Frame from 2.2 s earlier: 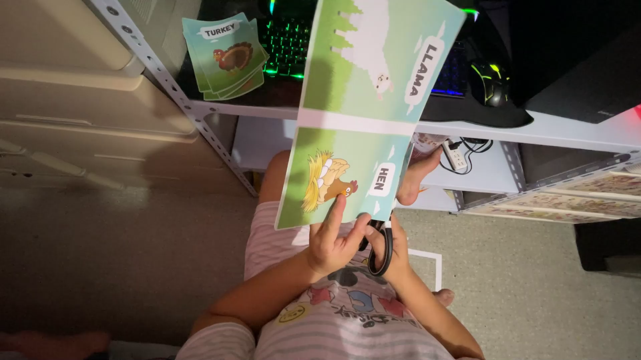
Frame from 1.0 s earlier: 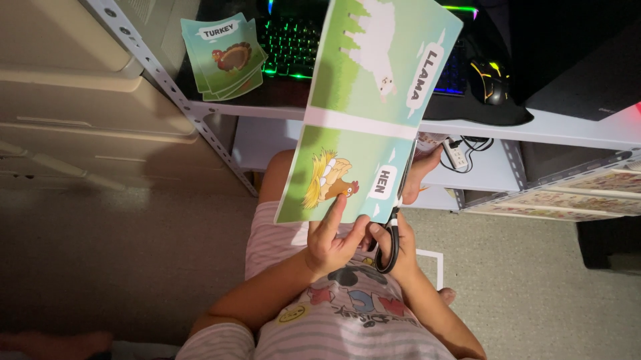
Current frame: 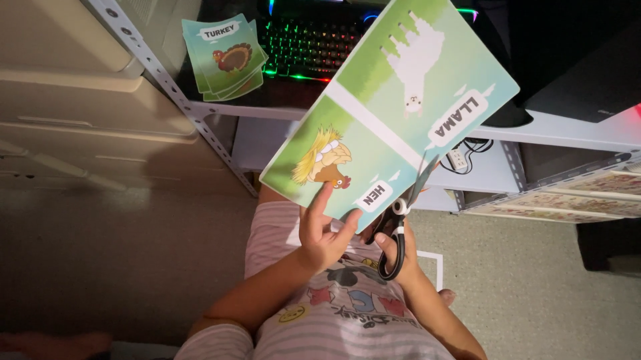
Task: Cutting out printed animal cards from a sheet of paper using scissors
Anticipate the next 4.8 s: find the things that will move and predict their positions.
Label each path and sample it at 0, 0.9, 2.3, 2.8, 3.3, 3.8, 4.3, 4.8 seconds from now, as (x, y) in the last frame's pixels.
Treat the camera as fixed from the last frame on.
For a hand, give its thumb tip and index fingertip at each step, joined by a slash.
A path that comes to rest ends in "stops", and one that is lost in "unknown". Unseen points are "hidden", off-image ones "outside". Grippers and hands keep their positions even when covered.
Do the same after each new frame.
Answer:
black-handled scissors: (400, 209) (406, 207) (400, 211) (398, 212) (395, 218) (392, 221) stops
hen card: (339, 165) (345, 169) (333, 153) (333, 149) (335, 138) (340, 135) stops
llama card: (423, 76) (428, 80) (438, 90) (439, 91) (451, 108) (454, 118) (452, 124) (413, 139)
left hand: (363, 207)/(329, 183) (365, 210)/(335, 187) (347, 199)/(319, 171) (343, 196)/(317, 169) (350, 185)/(329, 151) (349, 182)/(332, 144) (345, 179)/(324, 137) (345, 178)/(324, 136)
right hand: (378, 232)/(373, 215) (380, 229)/(379, 213) (381, 237)/(376, 211) (379, 240)/(376, 215) (378, 247)/(372, 222) (375, 249)/(371, 226) stops

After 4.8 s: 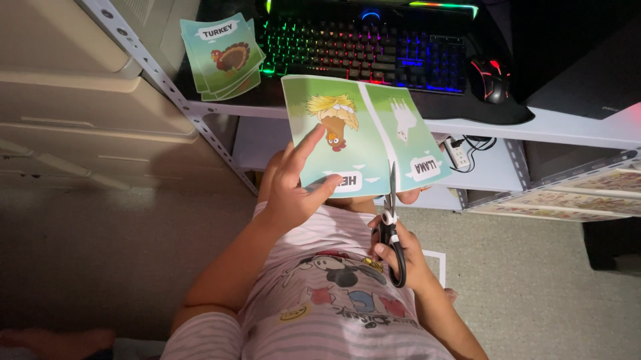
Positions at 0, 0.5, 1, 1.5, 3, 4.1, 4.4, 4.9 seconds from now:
black-handled scissors: (390, 219) (389, 218) (393, 229) (388, 218) (389, 222) (393, 234) (392, 234) (391, 246)
hen card: (338, 135) (337, 135) (349, 146) (348, 136) (352, 148) (356, 167) (353, 168) (338, 179)
llama card: (409, 135) (412, 133) (498, 147) (432, 124) (446, 133) (433, 142) (430, 142) (414, 153)
left hand: (341, 175)/(319, 132) (341, 176)/(320, 132) (339, 186)/(332, 149) (344, 171)/(343, 145) (346, 181)/(350, 156) (349, 197)/(352, 171) (348, 197)/(350, 171) (332, 173)/(319, 106)

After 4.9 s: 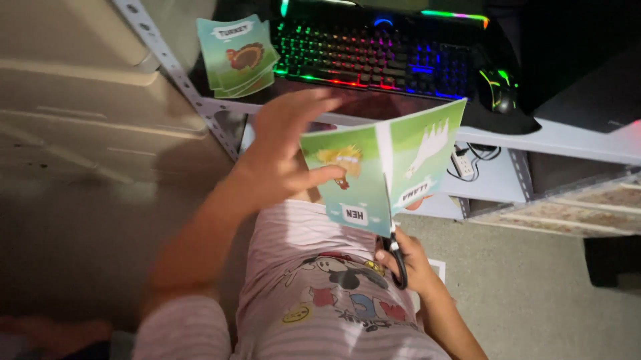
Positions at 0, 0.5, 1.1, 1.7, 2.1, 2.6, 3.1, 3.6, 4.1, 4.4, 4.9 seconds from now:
black-handled scissors: (395, 248) (399, 245) (402, 242) (401, 243) (401, 241) (401, 239) stops
hen card: (348, 178) (339, 197) (343, 208) (345, 210) (347, 211) (349, 210) (349, 216) (352, 217) stops
llama card: (425, 155) (420, 148) (436, 164) (441, 168) (442, 170) (444, 174) (446, 180) (450, 185) (436, 167) (439, 177) (440, 176)
left hand: (342, 172)/(333, 105) (366, 178)/(422, 152) (377, 184)/(418, 174) (378, 185)/(418, 175) (379, 190)/(420, 180) (380, 189)/(422, 179) (380, 194)/(423, 187) (383, 197)/(425, 188) (388, 191)/(422, 180) stops
right hand: (377, 253)/(371, 235) (386, 266)/(376, 236) (385, 266)/(377, 248) (385, 263)/(382, 258) (384, 263)/(378, 251) (386, 262)/(379, 249) (386, 257)/(381, 226) (386, 255)/(382, 229) (387, 262)/(381, 226) (387, 258)/(380, 225) (385, 256)/(380, 230)

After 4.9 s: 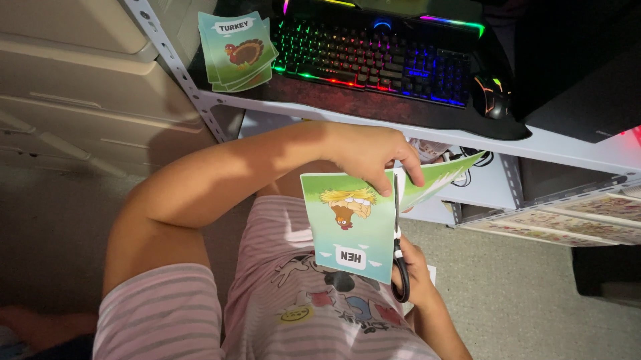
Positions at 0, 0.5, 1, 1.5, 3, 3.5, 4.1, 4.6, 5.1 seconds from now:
hen card: (350, 221) (350, 225) (350, 225) (345, 226) (335, 216) (331, 217) stops
llama card: (439, 180) (443, 190) (442, 188) (442, 200) (444, 229) (443, 238) (441, 246) (435, 244) (436, 243)
left hand: (388, 195)/(421, 187) (389, 198)/(423, 192) (387, 198)/(421, 192) (383, 203)/(419, 197) (369, 214)/(408, 216) (366, 220)/(405, 223) (359, 222)/(400, 227) stops
right hand: (381, 258)/(376, 232) (384, 256)/(380, 226) (383, 255)/(378, 227) (379, 256)/(377, 226) (385, 269)/(376, 248) (388, 274)/(378, 252) (390, 278)/(381, 257) stops

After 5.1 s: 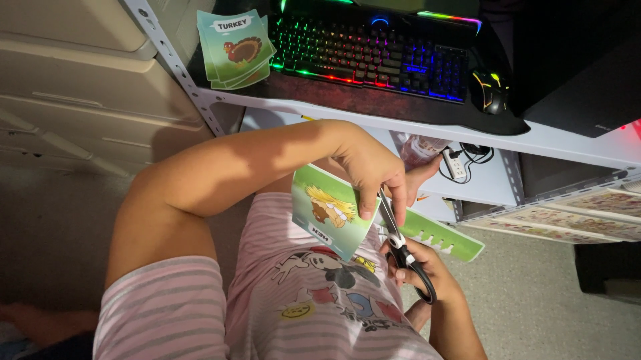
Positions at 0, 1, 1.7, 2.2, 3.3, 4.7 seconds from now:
black-handled scissors: (397, 241) (396, 243) (395, 244) (397, 245) (467, 208) (470, 196)
hen card: (332, 210) (331, 211) (329, 208) (329, 205) (308, 80) (233, 51)
llama card: (440, 237) (438, 239) (433, 239) (429, 232) (412, 212) (360, 207)
left hand: (363, 218)/(401, 223) (361, 219)/(399, 224) (357, 219)/(395, 225) (354, 216)/(395, 222) (273, 64)/(285, 52) (346, 201)/(353, 176)
right hand: (394, 272)/(383, 253) (395, 274)/(383, 256) (394, 274)/(384, 257) (394, 274)/(384, 257) (429, 218)/(452, 202) (429, 202)/(455, 184)

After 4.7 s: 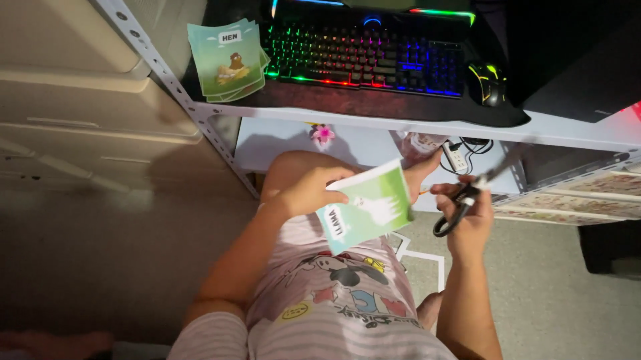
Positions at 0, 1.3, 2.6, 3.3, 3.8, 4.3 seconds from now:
black-handled scissors: (475, 188) (446, 195) (393, 235) (403, 222) stops
llama card: (365, 207) (373, 173) (356, 145) (345, 163) stops
left hand: (351, 202)/(356, 177) (339, 190)/(350, 173) (338, 192)/(332, 158) (363, 218)/(346, 189) stops
right hand: (434, 197)/(459, 177) (407, 205)/(426, 187) (385, 264)/(371, 237) (398, 257)/(379, 229) (395, 257)/(376, 237) (399, 253)/(383, 248)

